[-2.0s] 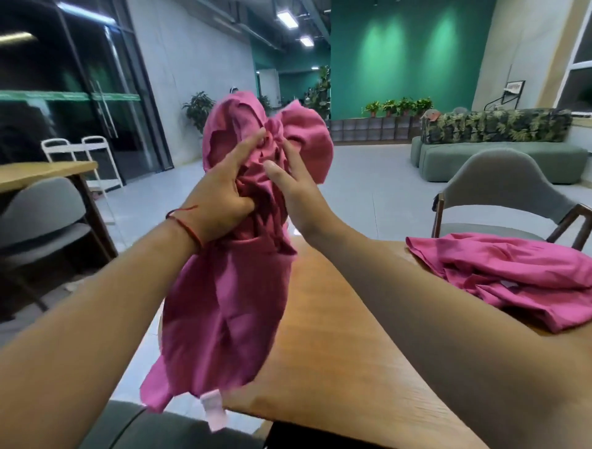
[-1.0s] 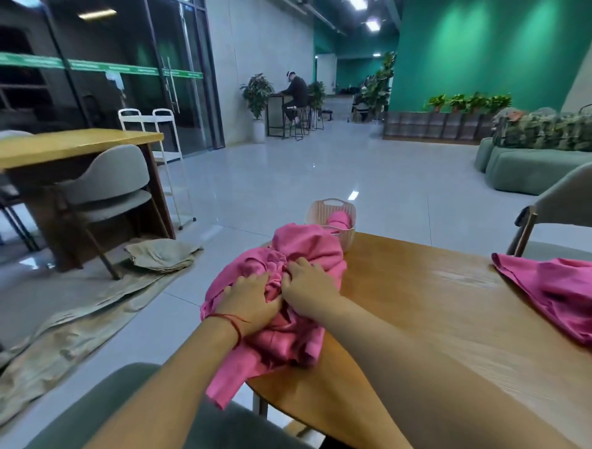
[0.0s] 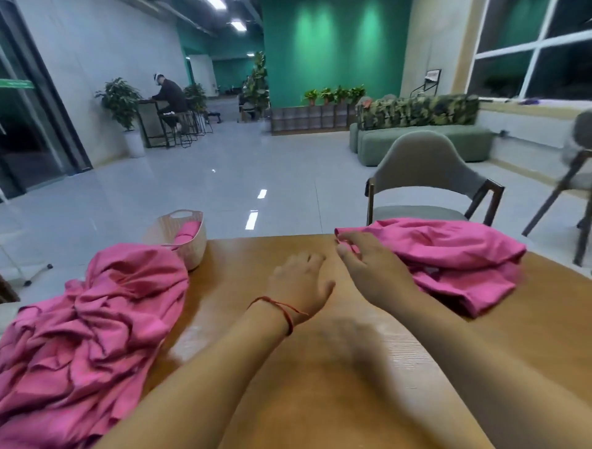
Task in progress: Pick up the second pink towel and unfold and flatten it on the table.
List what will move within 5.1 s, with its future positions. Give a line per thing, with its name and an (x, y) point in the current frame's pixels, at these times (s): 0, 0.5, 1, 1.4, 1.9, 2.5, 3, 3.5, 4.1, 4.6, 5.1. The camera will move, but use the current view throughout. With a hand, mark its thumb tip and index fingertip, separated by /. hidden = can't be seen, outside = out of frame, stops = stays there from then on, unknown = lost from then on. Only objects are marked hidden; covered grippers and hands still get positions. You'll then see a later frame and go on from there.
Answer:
pink towel: (449, 257) (438, 253) (389, 250) (386, 250) (375, 237) (361, 248) (355, 253) (351, 253) (350, 231) (343, 239) (365, 235)
left hand: (336, 277)/(324, 254) (385, 275)/(379, 257) (322, 252)/(322, 249) (331, 264)/(335, 238) (276, 246)/(287, 243) (338, 272)/(332, 259) (358, 300)/(346, 296) (334, 246)/(329, 251) (238, 240)/(238, 238) (307, 278)/(310, 254) (296, 228)/(302, 211)
right hand: (344, 245)/(341, 236) (402, 257)/(408, 233) (410, 222)/(398, 215) (417, 227)/(408, 208) (465, 216)/(462, 205) (426, 235)/(430, 228) (385, 261)/(376, 231) (406, 227)/(393, 219) (457, 198)/(454, 207) (384, 256)/(378, 235) (406, 224)/(403, 215)

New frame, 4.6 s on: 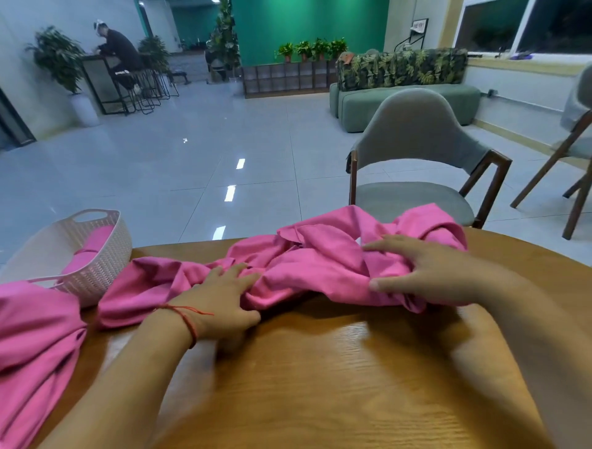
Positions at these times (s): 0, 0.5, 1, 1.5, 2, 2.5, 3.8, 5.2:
pink towel: (305, 262) (341, 248) (361, 260) (385, 316) (386, 394) (359, 375) (369, 448) outside
left hand: (258, 313)/(265, 268) (249, 226)/(256, 201) (342, 277)/(346, 270) (274, 306)/(285, 288) (372, 395)/(341, 392) (326, 390)/(309, 391) (196, 310)/(204, 328) outside/(215, 416)
right hand: (370, 281)/(360, 244) (402, 227)/(397, 216) (398, 236)/(396, 215) (497, 406)/(505, 369) outside (439, 436)/(379, 371) (398, 377)/(393, 338) (324, 412)/(331, 409)

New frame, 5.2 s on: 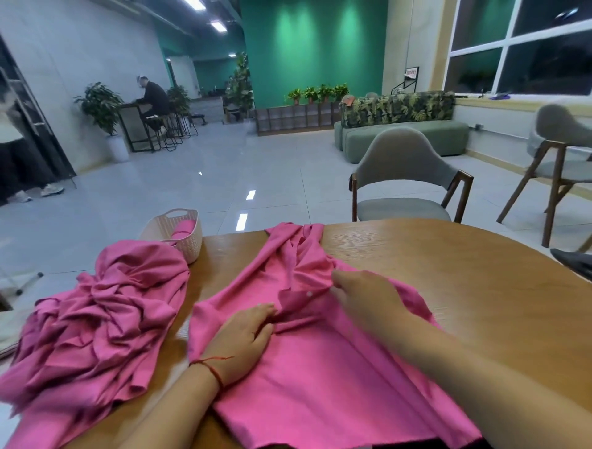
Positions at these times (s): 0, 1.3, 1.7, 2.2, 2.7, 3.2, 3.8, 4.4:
pink towel: (319, 352) (346, 339) (332, 307) (325, 280) (321, 279) (323, 280) (322, 283) (329, 280)
left hand: (269, 327)/(275, 309) (281, 258)/(277, 268) (280, 227)/(278, 234) (293, 232)/(290, 233) (274, 223)/(275, 225) (292, 231)/(285, 227) (276, 222)/(275, 228) (210, 226)/(211, 232)
right hand: (336, 283)/(340, 284) (407, 266)/(402, 270) (343, 228)/(341, 224) (327, 225)/(330, 226) (338, 218)/(340, 219) (336, 219)/(338, 220) (347, 216)/(346, 220) (424, 201)/(426, 212)

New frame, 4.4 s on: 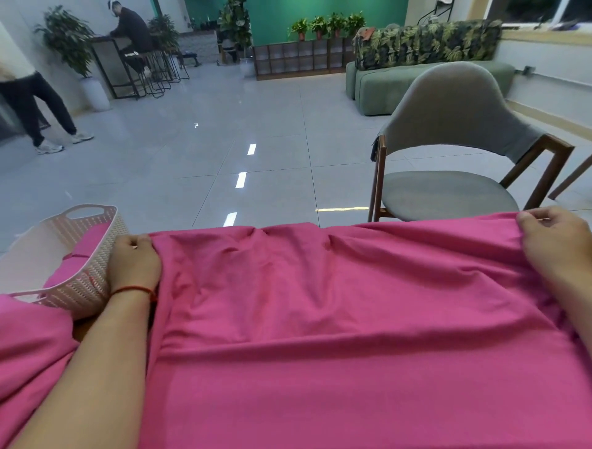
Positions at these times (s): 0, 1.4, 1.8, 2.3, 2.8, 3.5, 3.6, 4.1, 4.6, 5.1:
pink towel: (347, 347) (369, 376) (393, 417) outside outside outside outside outside outside outside
left hand: (143, 236)/(148, 244) (175, 274)/(164, 256) (155, 294)/(157, 278) (176, 405)/(156, 357) outside outside outside outside outside outside
right hand: (532, 204)/(525, 220) (560, 260)/(555, 242) outside outside outside unknown

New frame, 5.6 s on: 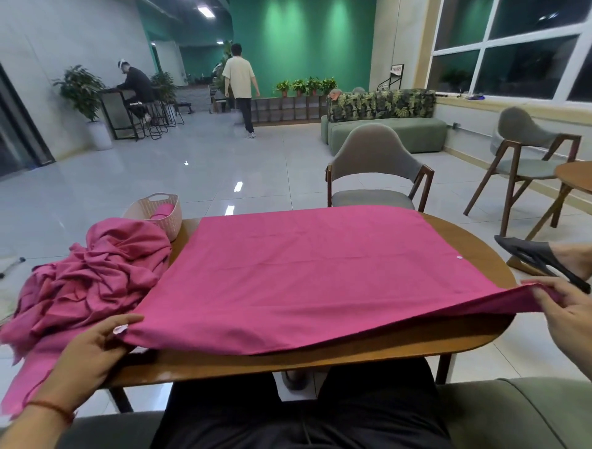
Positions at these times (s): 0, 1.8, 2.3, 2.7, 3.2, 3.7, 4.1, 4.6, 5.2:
pink towel: (314, 280) (318, 278) (318, 292) (317, 297) (318, 316) (315, 279) (307, 272) (315, 283) (317, 307)
left hand: (132, 350)/(144, 323) (122, 284)/(131, 284) (145, 263)/(150, 269) (181, 292)/(174, 295) (147, 306)/(145, 300) (184, 233)/(181, 238) (189, 241)/(190, 245) (190, 261)/(192, 261) (146, 268)/(154, 272)

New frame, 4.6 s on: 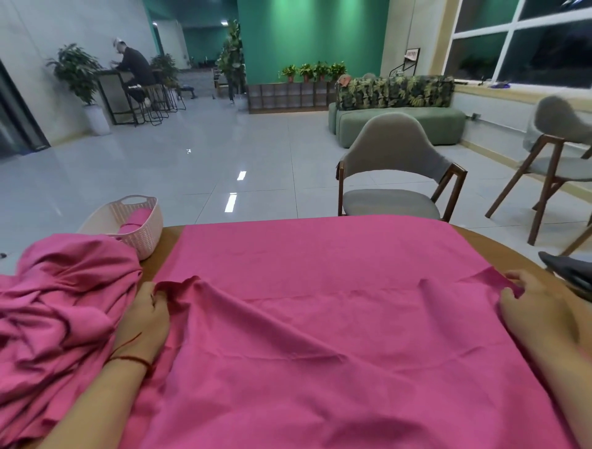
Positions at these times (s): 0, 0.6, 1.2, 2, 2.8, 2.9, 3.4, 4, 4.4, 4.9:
pink towel: (328, 333) (335, 392) (335, 307) (323, 286) (324, 290) (326, 294) (332, 321) (344, 377) (341, 389) (343, 380)
left hand: (160, 296)/(164, 295) (76, 330)/(90, 334) (148, 205)/(147, 205) (194, 227)/(186, 226) (183, 244)/(179, 238) (181, 248)/(178, 241) (164, 283)/(163, 274) (127, 359)/(128, 344) (158, 322)/(151, 330) (105, 240)/(98, 242)
right hand: (513, 296)/(509, 282) outside (487, 191)/(482, 187) (433, 226)/(436, 218) (444, 236)/(445, 232) (450, 241)/(450, 236) (482, 272)/(480, 265) (542, 341)/(537, 328) (537, 322)/(528, 314) (542, 236)/(525, 229)

